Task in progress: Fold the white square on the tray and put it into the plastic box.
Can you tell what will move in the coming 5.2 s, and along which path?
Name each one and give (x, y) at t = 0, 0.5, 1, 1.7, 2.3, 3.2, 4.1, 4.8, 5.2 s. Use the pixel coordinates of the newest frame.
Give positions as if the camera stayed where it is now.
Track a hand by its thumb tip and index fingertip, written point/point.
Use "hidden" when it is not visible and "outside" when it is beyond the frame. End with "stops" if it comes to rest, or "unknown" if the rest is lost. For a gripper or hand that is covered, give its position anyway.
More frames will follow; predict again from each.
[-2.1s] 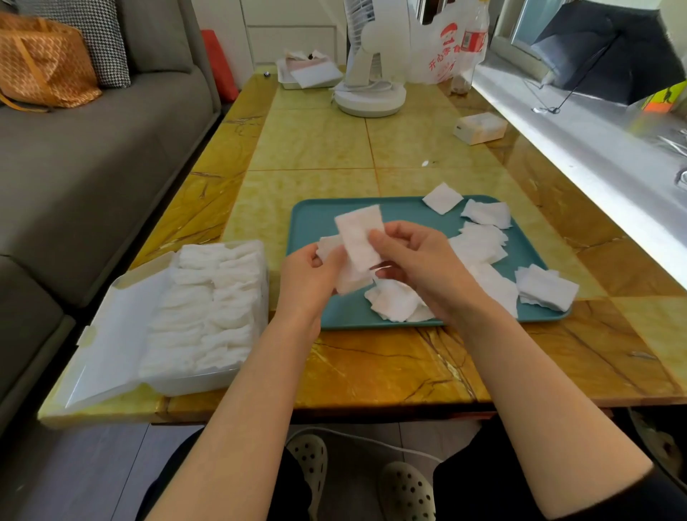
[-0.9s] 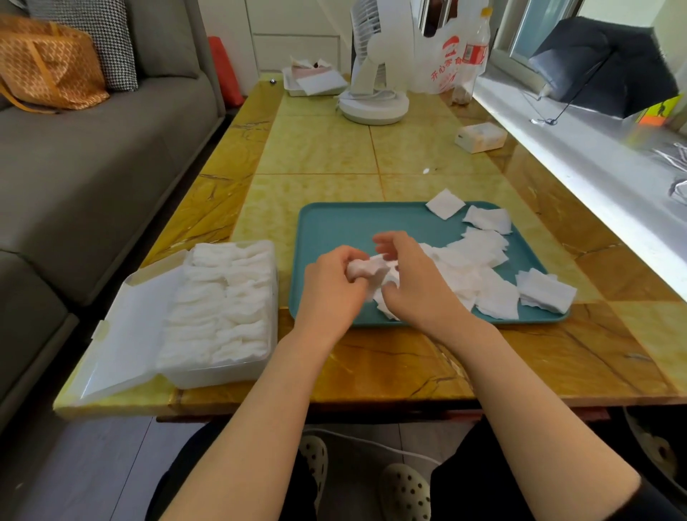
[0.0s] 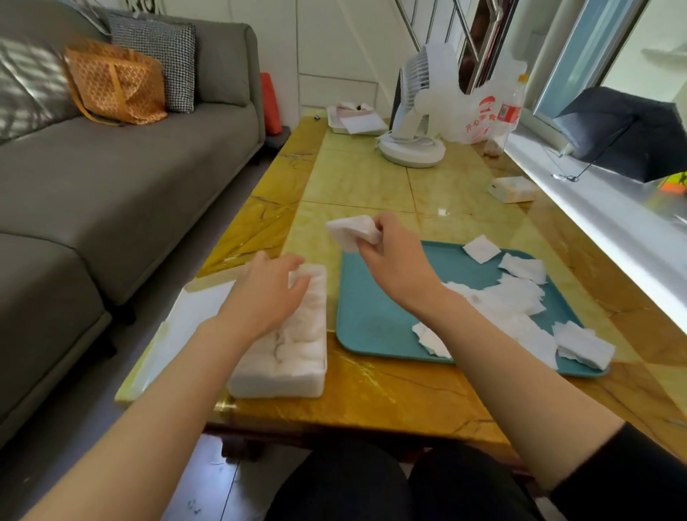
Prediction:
stack of white cotton pads: (354, 231) (301, 252) (293, 270) (306, 263) (312, 260) (308, 282) (327, 282) hidden hidden
left hand: (305, 272)/(301, 256) (299, 274)/(300, 275) (301, 280)/(305, 279) (294, 270)/(290, 253) (326, 289)/(298, 289) (332, 299)/(316, 284) (324, 292)/(309, 269) (421, 321)/(425, 300) (430, 310)/(422, 295)
right hand: (361, 236)/(370, 235) (307, 261)/(320, 266) (303, 272)/(315, 275) (314, 260)/(316, 247) (319, 255)/(321, 248) (309, 272)/(323, 279) (346, 279)/(333, 273) (445, 303)/(455, 291) (466, 277)/(464, 286)

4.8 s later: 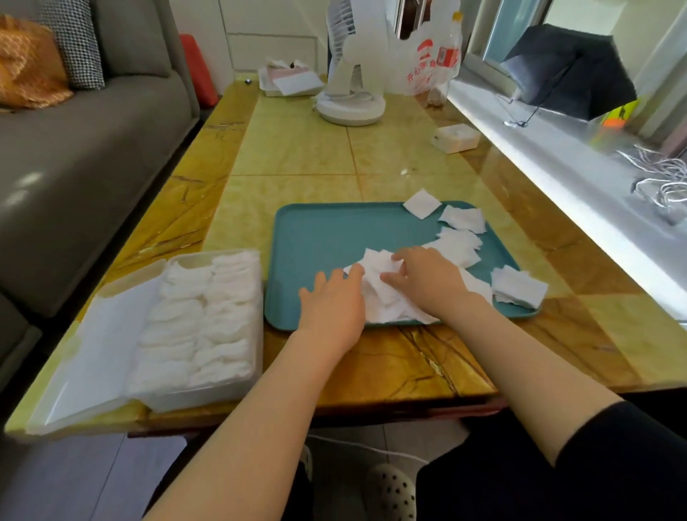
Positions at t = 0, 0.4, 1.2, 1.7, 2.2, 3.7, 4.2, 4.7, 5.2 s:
stack of white cotton pads: hidden hidden (332, 261) (320, 241) (353, 250) (344, 243) (348, 232) (350, 235) (343, 243)
white square cotton pad: hidden hidden (385, 271) (379, 230) (376, 258) (383, 246) (372, 238) (375, 242) (385, 237)
left hand: (356, 288)/(360, 265) (364, 276)/(357, 261) (319, 248)/(323, 250) (303, 231)/(304, 234) (358, 239)/(370, 248) (347, 243)/(360, 241) (360, 231)/(372, 224) (361, 234)/(372, 224) (337, 231)/(354, 233)
right hand: (382, 265)/(393, 251) (399, 235)/(399, 245) (399, 283)/(396, 250) (388, 225)/(395, 246) (380, 249)/(379, 264) (403, 220)/(398, 220) (384, 239)/(385, 229) (386, 241)/(380, 229) (397, 230)/(395, 229)

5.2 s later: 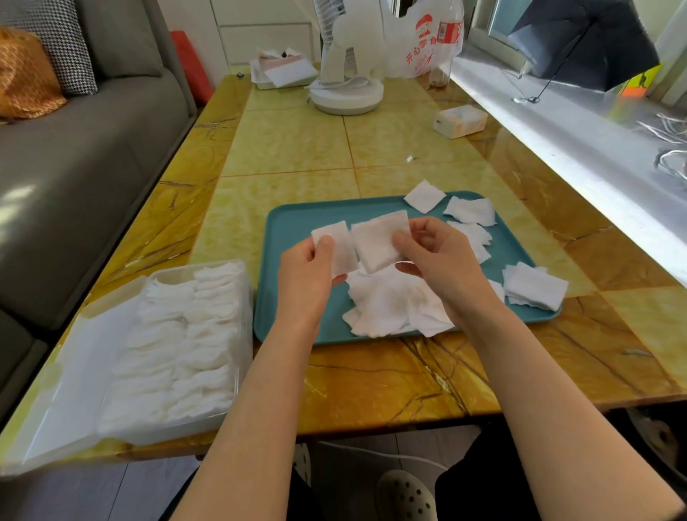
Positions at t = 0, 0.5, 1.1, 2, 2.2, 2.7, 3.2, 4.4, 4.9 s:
stack of white cotton pads: (335, 248) (370, 271) (356, 263) (363, 270) (357, 265) (344, 253) (347, 250) (382, 263) (341, 255)
white square cotton pad: hidden hidden hidden (421, 262) (420, 253) (391, 294) (378, 240) hidden hidden
left hand: (328, 236)/(346, 237) (371, 252)/(386, 266) (351, 262)/(346, 274) (355, 266)/(345, 283) (349, 259)/(344, 274) (332, 249)/(336, 264) (350, 248)/(366, 240) (361, 229)/(392, 246) (326, 249)/(325, 273)
right hand: (394, 231)/(391, 230) (374, 258)/(373, 232) (409, 284)/(431, 271) (426, 256)/(428, 254) (430, 233)/(431, 253) (405, 266)/(397, 270) (400, 244)/(389, 241) (381, 250)/(390, 249) (374, 312)/(379, 266)

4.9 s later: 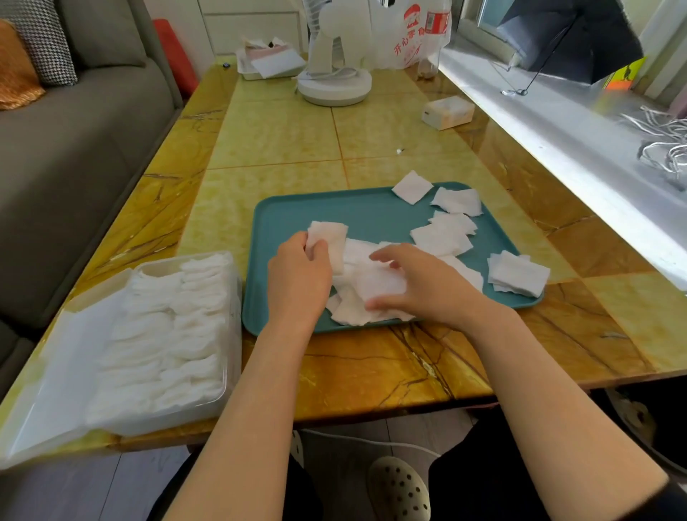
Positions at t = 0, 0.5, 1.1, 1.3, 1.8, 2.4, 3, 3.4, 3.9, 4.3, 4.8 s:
stack of white cotton pads: (328, 245) (327, 245) (330, 247) (329, 246) (335, 243) (347, 239) (359, 238) (330, 236) (325, 237) (345, 240) (338, 229)
white square cotton pad: (378, 281) (380, 284) (373, 263) (373, 270) (361, 239) (350, 233) hidden hidden hidden hidden hidden
white square cotton pad: hidden hidden hidden hidden hidden hidden hidden (378, 275) (380, 224) (363, 238) hidden
left hand: (313, 239)/(312, 262) (312, 239)/(312, 261) (315, 239)/(315, 261) (313, 241)/(314, 262) (339, 240)/(353, 239) (354, 233)/(364, 233) (368, 218)/(380, 232) (324, 234)/(326, 255) (322, 236)/(326, 255) (349, 229)/(358, 250) (334, 227)/(336, 248)
right hand: (362, 301)/(366, 256) (379, 300)/(367, 272) (385, 246)/(383, 247) (383, 253)/(376, 251) (381, 240)/(379, 234) (362, 230)/(377, 213) (371, 230)/(375, 231) (363, 286)/(362, 258) (383, 217)/(378, 220) (360, 233)/(362, 235) (367, 257)/(361, 242)

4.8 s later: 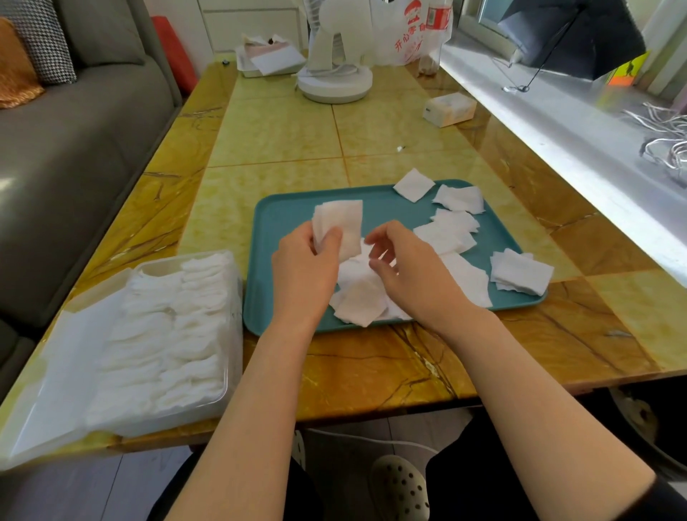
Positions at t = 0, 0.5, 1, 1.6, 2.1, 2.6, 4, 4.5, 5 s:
stack of white cotton pads: (339, 228) (331, 230) (332, 229) (353, 228) (345, 231) (333, 233) (342, 238) (349, 238) (332, 239)
white square cotton pad: (363, 302) (358, 304) (354, 222) hidden hidden hidden hidden hidden hidden
white square cotton pad: hidden hidden hidden hidden (390, 281) (375, 280) (358, 237) hidden hidden
left hand: (335, 226)/(338, 246) (323, 227)/(326, 251) (338, 226)/(341, 239) (358, 224)/(354, 238) (343, 228)/(343, 239) (330, 228)/(331, 242) (354, 234)/(356, 245) (350, 238)/(350, 246) (329, 241)/(328, 257)
right hand: (369, 255)/(362, 241) (359, 289)/(348, 285) (368, 219)/(368, 224) (363, 231)/(370, 245) (392, 274)/(408, 251) (381, 270)/(367, 251) (366, 232)/(361, 238) (381, 236)/(380, 232) (375, 291)/(386, 264)

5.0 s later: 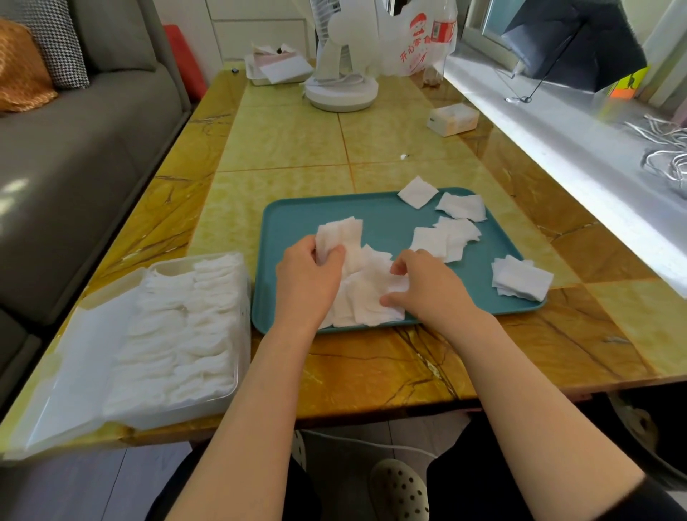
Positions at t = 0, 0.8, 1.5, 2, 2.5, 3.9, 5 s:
stack of white cotton pads: (339, 243) (327, 246) (348, 266) (327, 251) (321, 256) (331, 257) (319, 264)
white square cotton pad: (389, 288) (355, 253) (361, 263) hidden hidden hidden hidden
white square cotton pad: hidden hidden hidden (368, 302) (363, 301) (335, 256) hidden
left hand: (336, 244)/(335, 260) (337, 251)/(335, 265) (338, 254)/(353, 273) (325, 249)/(322, 250) (318, 252)/(314, 255) (338, 253)/(338, 257) (333, 258)/(332, 261)
right hand: (380, 294)/(391, 268) (360, 237)/(360, 233) (357, 252)/(361, 241) (360, 290)/(382, 261) (371, 286)/(379, 278) (357, 247)/(364, 244) (352, 239)/(352, 242)

